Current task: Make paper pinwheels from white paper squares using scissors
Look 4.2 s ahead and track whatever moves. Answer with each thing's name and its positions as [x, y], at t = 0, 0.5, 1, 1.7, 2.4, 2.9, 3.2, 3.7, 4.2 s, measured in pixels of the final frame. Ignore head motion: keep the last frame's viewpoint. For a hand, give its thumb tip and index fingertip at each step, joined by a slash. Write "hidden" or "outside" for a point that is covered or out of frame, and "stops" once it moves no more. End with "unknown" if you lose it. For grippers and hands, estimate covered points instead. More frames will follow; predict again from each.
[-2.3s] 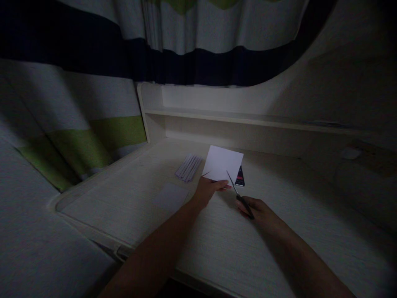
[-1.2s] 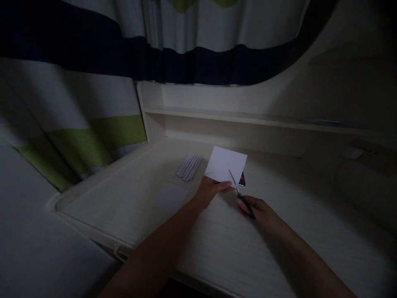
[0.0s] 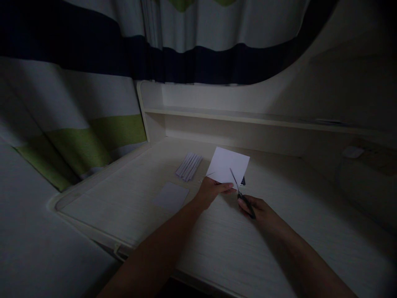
white paper square with diagonal cuts: [228, 166] [228, 167] [226, 165] [234, 171] [241, 178] [240, 179] [239, 179] [239, 178] [247, 171]
black-handled scissors: [241, 195] [241, 194] [239, 196] [280, 182] [283, 184] [282, 184] [280, 184] [280, 184] [290, 185]
left hand: [235, 185]/[234, 183] [235, 185]/[233, 181] [233, 183]/[231, 177] [224, 183]/[223, 184] [226, 181]/[229, 177] [224, 178]/[227, 181] [227, 178]/[228, 180] [223, 174]/[226, 179] [240, 196]/[242, 193]
right hand: [237, 201]/[246, 212] [237, 201]/[247, 212] [235, 202]/[243, 214] [261, 184]/[260, 186] [256, 189]/[264, 188] [255, 190]/[263, 189] [255, 191]/[261, 189] [254, 190]/[261, 189] [260, 187]/[268, 186]

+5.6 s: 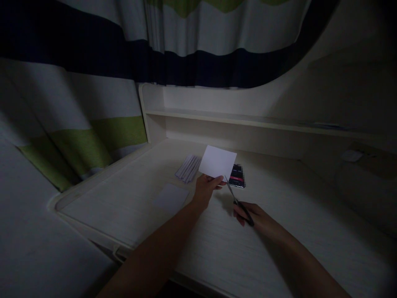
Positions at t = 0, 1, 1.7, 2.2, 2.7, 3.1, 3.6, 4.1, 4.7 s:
left hand: [224, 176]/[223, 180] [225, 177]/[225, 175] [225, 177]/[224, 176] [225, 177]/[225, 176] [226, 178]/[225, 176] [227, 179]/[226, 175] [228, 179]/[226, 176] [229, 180]/[228, 177] [230, 182]/[229, 178]
right hand: [234, 206]/[237, 219] [236, 205]/[240, 219] [235, 206]/[241, 220] [236, 205]/[244, 220] [236, 206]/[243, 219] [235, 205]/[242, 218] stops

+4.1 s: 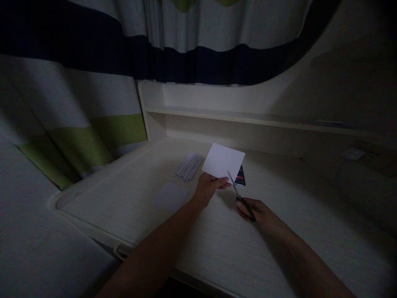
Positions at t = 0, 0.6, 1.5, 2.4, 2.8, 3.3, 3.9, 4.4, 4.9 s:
white paper square with diagonal cuts: [224, 163] [225, 164] [226, 163] [225, 166] [225, 165] [225, 165] [225, 166] [216, 163] [239, 185]
black-handled scissors: [239, 196] [239, 197] [239, 196] [238, 197] [238, 197] [238, 197] [238, 197] [236, 203] [287, 185]
left hand: [230, 178]/[229, 175] [231, 180]/[230, 176] [231, 180]/[230, 178] [226, 175]/[226, 173] [226, 175]/[226, 172] [226, 176]/[226, 171] [225, 175]/[226, 171] [218, 171]/[216, 167] [231, 192]/[233, 184]
right hand: [236, 203]/[245, 215] [237, 203]/[244, 214] [236, 203]/[245, 214] [234, 204]/[244, 214] [235, 204]/[245, 214] [235, 204]/[246, 214] [235, 204]/[245, 215] [233, 211]/[242, 219] [261, 185]/[265, 186]

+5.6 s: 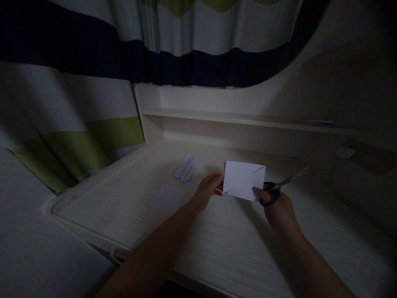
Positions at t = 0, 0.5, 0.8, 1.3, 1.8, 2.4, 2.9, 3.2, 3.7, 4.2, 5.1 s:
white paper square with diagonal cuts: [244, 180] [240, 177] [240, 178] [219, 165] [211, 161] [207, 160] [210, 162] [212, 162] [212, 163] [212, 162] [216, 163]
black-handled scissors: [278, 186] [272, 186] [276, 186] [247, 191] [234, 198] stops
left hand: [223, 176]/[226, 180] [235, 188]/[236, 191] [236, 191]/[238, 186] [222, 177]/[224, 183] [219, 173]/[219, 175] [216, 171]/[215, 171] [219, 173]/[218, 172] [219, 174]/[218, 172] [221, 174]/[220, 176] [220, 175]/[220, 175] [224, 177]/[223, 176]
right hand: [255, 188]/[261, 188] [250, 187]/[255, 188] [253, 188]/[258, 189] [234, 198]/[235, 202] [231, 203]/[237, 214] [232, 203]/[237, 213] [229, 204]/[236, 215] [231, 205]/[237, 216] [231, 204]/[237, 215] [231, 204]/[238, 214] [232, 204]/[241, 213]

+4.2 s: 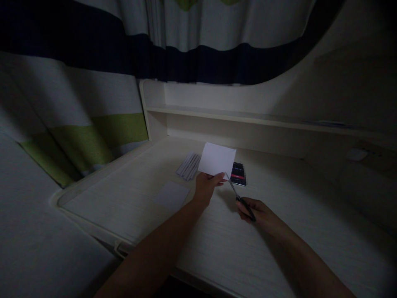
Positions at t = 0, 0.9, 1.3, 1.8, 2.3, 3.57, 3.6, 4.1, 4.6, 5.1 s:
white paper square with diagonal cuts: [217, 161] [221, 161] [224, 162] stops
left hand: [225, 173]/[225, 174] [229, 175]/[227, 175] [231, 176]/[229, 177] [232, 178]/[230, 177] [231, 178]/[230, 177] [226, 172]/[227, 171] stops

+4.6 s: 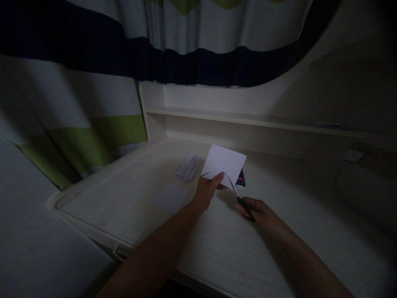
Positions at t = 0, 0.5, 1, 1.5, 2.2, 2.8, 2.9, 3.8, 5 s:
white paper square with diagonal cuts: [224, 166] [224, 166] [224, 166] [215, 164] [215, 168] [212, 167] [211, 166] [219, 170] [243, 200]
black-handled scissors: [239, 198] [239, 198] [239, 198] [246, 194] [274, 199] [271, 191] [252, 194] [248, 221] [248, 221]
left hand: [225, 173]/[225, 173] [225, 174]/[225, 171] [224, 174]/[225, 171] [218, 171]/[216, 168] [219, 175]/[218, 173] [215, 173]/[214, 171] [215, 173]/[213, 170] [222, 178]/[219, 174] [240, 199]/[240, 191]
right hand: [234, 208]/[245, 213] [233, 209]/[244, 213] [234, 207]/[245, 213] [244, 198]/[250, 203] [273, 200]/[277, 206] [263, 194]/[268, 201] [250, 196]/[253, 203] [249, 196]/[250, 207] [256, 189]/[255, 187]

